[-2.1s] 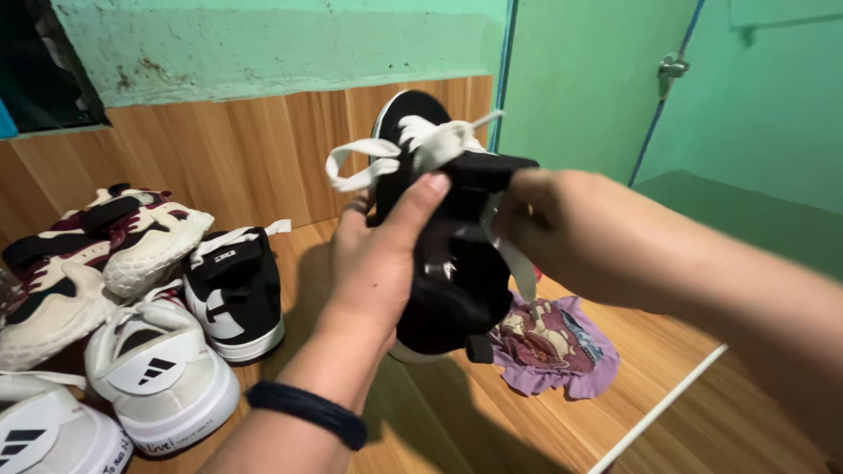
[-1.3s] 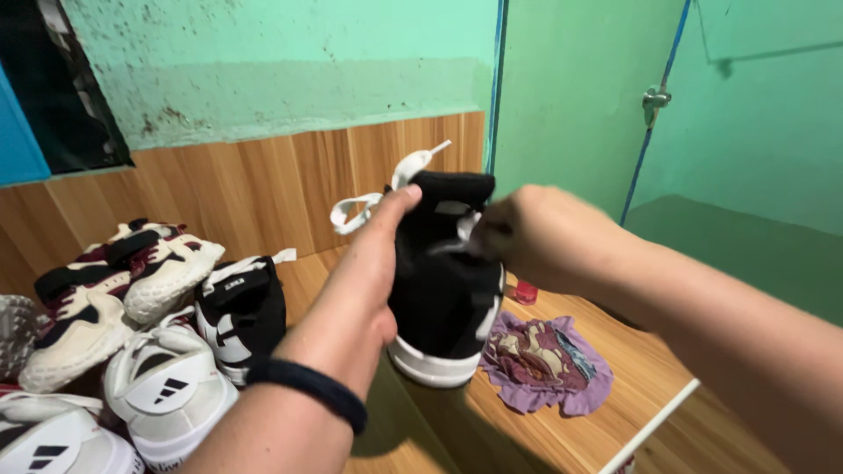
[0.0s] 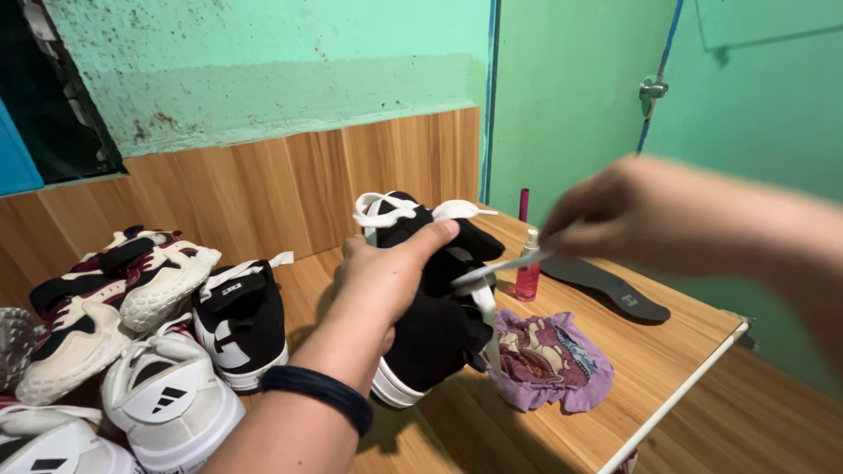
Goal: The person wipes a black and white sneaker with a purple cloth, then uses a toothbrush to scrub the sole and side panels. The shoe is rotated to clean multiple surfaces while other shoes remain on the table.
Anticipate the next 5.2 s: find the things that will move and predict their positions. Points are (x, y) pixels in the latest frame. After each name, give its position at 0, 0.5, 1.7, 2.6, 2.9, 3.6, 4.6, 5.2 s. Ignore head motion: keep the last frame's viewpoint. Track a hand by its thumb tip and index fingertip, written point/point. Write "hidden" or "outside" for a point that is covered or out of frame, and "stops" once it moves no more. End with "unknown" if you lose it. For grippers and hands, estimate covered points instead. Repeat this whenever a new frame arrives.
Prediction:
black and white sneaker: (432, 296) (412, 283) (415, 248) (423, 251) (428, 304) (410, 323) (405, 340) (468, 313)
white toothbrush: (503, 266) (469, 298) (545, 378) stops
purple patterned cloth: (549, 359) (549, 359) (492, 285) (506, 308) (534, 337) (515, 344) (509, 326) (488, 254)
left hand: (453, 230)/(373, 243) (427, 233)/(341, 230) (444, 231)/(361, 223) (420, 225)/(363, 227) (390, 254)/(386, 279) (359, 286)/(366, 305) (444, 305)/(429, 307) (461, 246)/(468, 248)
right hand: (535, 247)/(531, 246) (520, 292)/(511, 298) (528, 291)/(514, 265) (487, 274)/(480, 290) (523, 302)/(520, 309) (529, 350)/(511, 323) (528, 354)/(514, 316) (477, 226)/(462, 220)

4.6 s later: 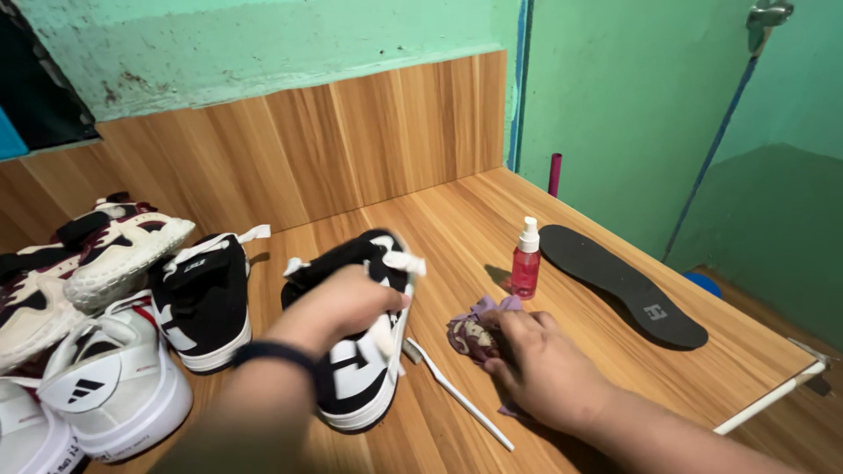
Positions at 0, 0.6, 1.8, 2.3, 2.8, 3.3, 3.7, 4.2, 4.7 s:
black and white sneaker: (358, 336) (403, 327) (390, 303) (399, 300) (382, 244) (380, 273) (366, 246) (349, 221) (258, 193)
purple patterned cloth: (482, 332) (444, 255) (406, 236) (401, 231) (461, 179) (455, 203) (389, 146) (400, 161) (368, 316)
left hand: (404, 302)/(395, 301) (399, 247)/(418, 247) (312, 207)/(365, 190) (337, 212)/(385, 202) (429, 250)/(429, 255) (356, 219)/(393, 222) (339, 208)/(372, 204) (308, 183)/(355, 172) (186, 143)/(243, 105)
right hand: (495, 369)/(490, 322) (434, 220)/(423, 209) (395, 210)/(381, 184) (400, 212)/(400, 192) (420, 178)/(478, 169) (423, 190)/(465, 178) (396, 164)/(388, 130) (400, 143)/(390, 123) (385, 317)/(351, 279)

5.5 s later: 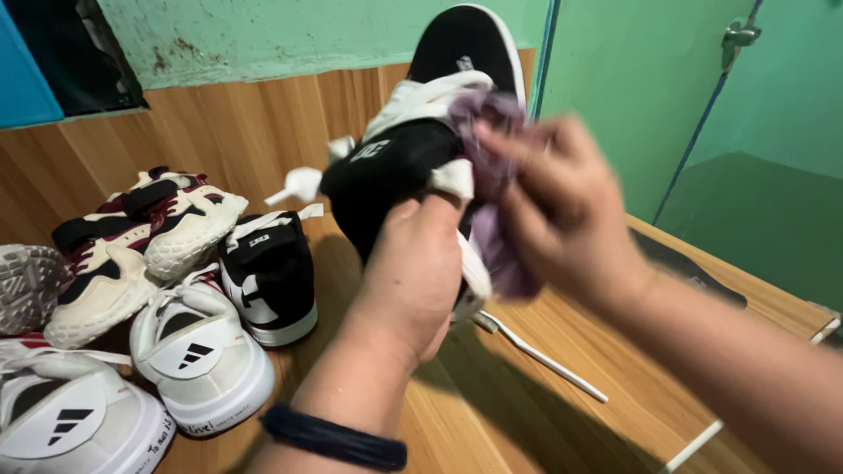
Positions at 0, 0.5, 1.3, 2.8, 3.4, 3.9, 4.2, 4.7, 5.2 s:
black and white sneaker: (421, 158) (398, 177) (470, 209) (492, 190) (499, 168) (537, 191) (472, 188) (501, 183) (441, 189)
purple patterned cloth: (494, 178) (448, 263) (523, 179) (512, 130) (578, 91) (547, 65) (526, 140) (522, 82) (515, 76)
left hand: (456, 156)/(488, 182) (388, 173)/(431, 158) (487, 186)/(504, 199) (422, 91)/(517, 100) (448, 32)/(500, 55) (488, 96)/(541, 113) (383, 97)/(442, 93) (376, 82)/(429, 51) (674, 178)/(628, 187)
right hand: (519, 195)/(498, 157) (478, 264)/(444, 225) (519, 127)/(510, 126) (510, 159)/(498, 140) (572, 19)/(548, 25) (545, 15)/(525, 53) (559, 176)/(536, 152) (544, 73)/(519, 51) (524, 93)/(495, 66)

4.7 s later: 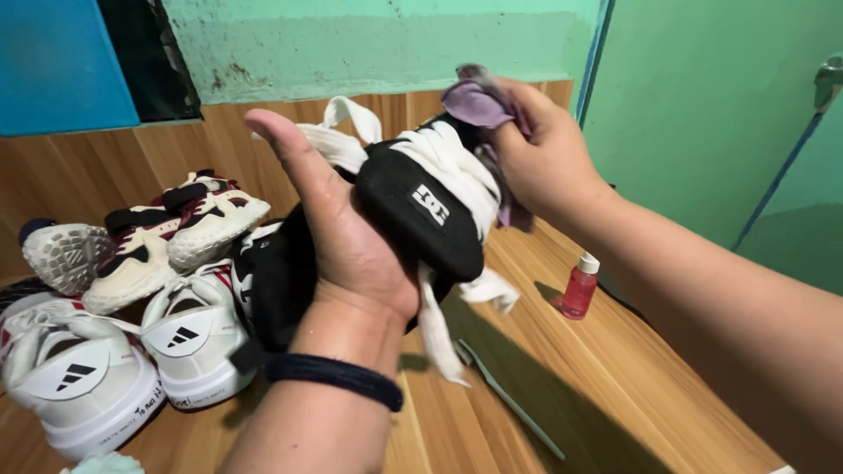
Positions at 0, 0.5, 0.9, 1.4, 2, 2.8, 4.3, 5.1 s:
black and white sneaker: (408, 211) (350, 210) (335, 254) (334, 234) (378, 225) (362, 234) (411, 269) (435, 267)
purple patterned cloth: (485, 116) (466, 110) (513, 160) (436, 221) (473, 169) (413, 180) (390, 164) (400, 159)
left hand: (239, 119)/(365, 87) (546, 222)/(556, 226) (412, 125)/(472, 143) (524, 272)/(529, 278) (514, 270)/(518, 270) (475, 295)/(476, 292) (353, 111)/(410, 114) (374, 119)/(428, 115)
right hand: (502, 109)/(484, 86) (471, 127)/(450, 100) (528, 128)/(498, 145) (458, 236)/(432, 219) (441, 171)/(425, 145) (423, 198)/(393, 184) (374, 138)/(368, 101) (412, 112)/(407, 68)

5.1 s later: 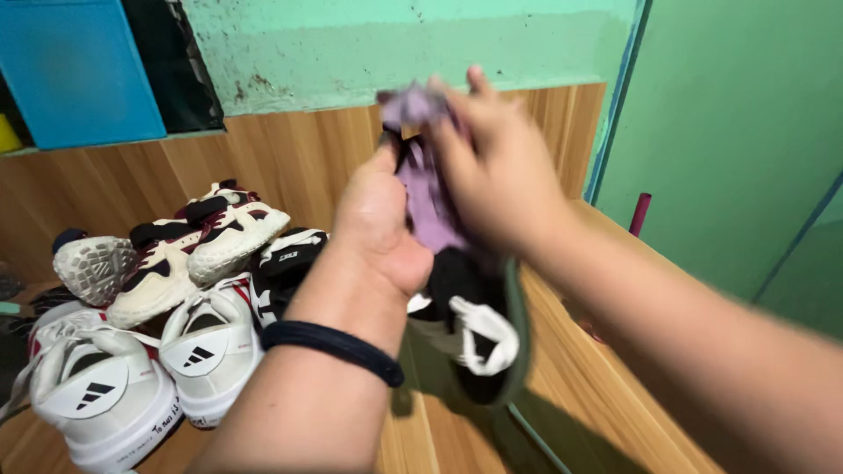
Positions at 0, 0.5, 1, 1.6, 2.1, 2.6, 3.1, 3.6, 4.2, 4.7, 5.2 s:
black and white sneaker: (461, 283) (509, 304) (466, 289) (480, 274) (503, 298) (521, 259) (497, 258) (489, 234) (424, 166) (486, 220) (456, 240)
purple patterned cloth: (424, 171) (462, 175) (466, 189) (477, 155) (516, 192) (484, 133) (542, 252) (439, 98) (558, 352) (461, 95) (481, 82)
left hand: (397, 129)/(454, 123) (456, 118)/(488, 102) (411, 116)/(453, 126) (460, 115)/(492, 118) (440, 136)/(466, 143) (457, 106)/(510, 116) (454, 133)/(496, 144) (432, 101)/(467, 116) (318, 66)/(364, 91) (389, 93)/(461, 94) (373, 100)/(430, 104)
right hand: (437, 122)/(432, 75) (464, 155)/(454, 110) (496, 220)/(490, 166) (489, 125)/(487, 133) (520, 169)/(514, 123) (505, 111)/(501, 115) (566, 222)/(547, 158) (442, 73)/(448, 79) (566, 292)/(542, 282) (475, 105)/(460, 62) (426, 100)/(418, 82)

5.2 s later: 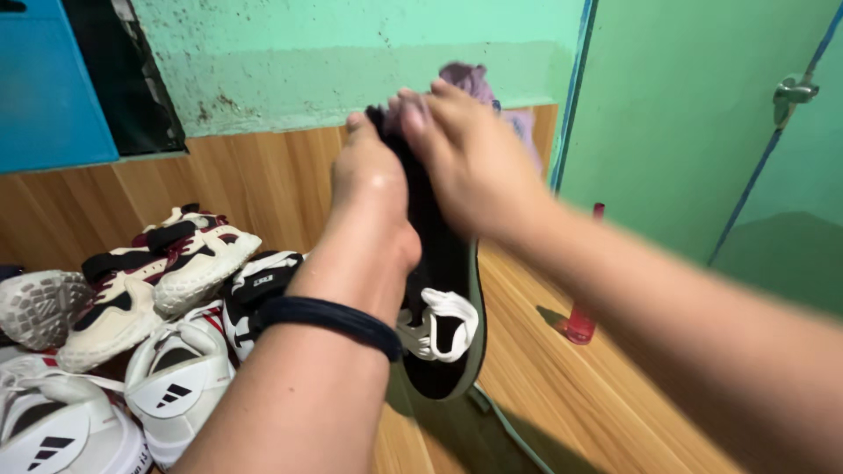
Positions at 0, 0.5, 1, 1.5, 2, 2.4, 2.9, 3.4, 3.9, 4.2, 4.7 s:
black and white sneaker: (441, 257) (407, 162) (415, 176) (448, 134) (442, 193) (390, 160) (351, 126) (425, 150) (457, 186) (462, 192) (423, 185)
purple patterned cloth: (464, 99) (530, 360) (514, 178) (577, 228) (556, 126) (430, 218) (451, 196) (497, 182) (523, 146) (455, 72) (548, 306)
left hand: (351, 118)/(407, 123) (296, 97)/(364, 96) (485, 143)/(525, 166) (555, 230)/(527, 185) (432, 106)/(470, 115) (349, 87)/(391, 78) (381, 84)/(454, 73) (408, 88)/(487, 96) (461, 101)/(511, 125) (434, 88)/(494, 91) (417, 111)/(451, 115)
right hand: (411, 117)/(399, 100) (545, 285)/(525, 288) (519, 108)/(506, 73) (516, 142)/(491, 165) (583, 17)/(538, 60) (472, 258)/(453, 224) (540, 99)/(501, 115) (510, 171)/(503, 126) (500, 46)/(504, 40) (471, 63)/(466, 58) (544, 288)/(530, 248)

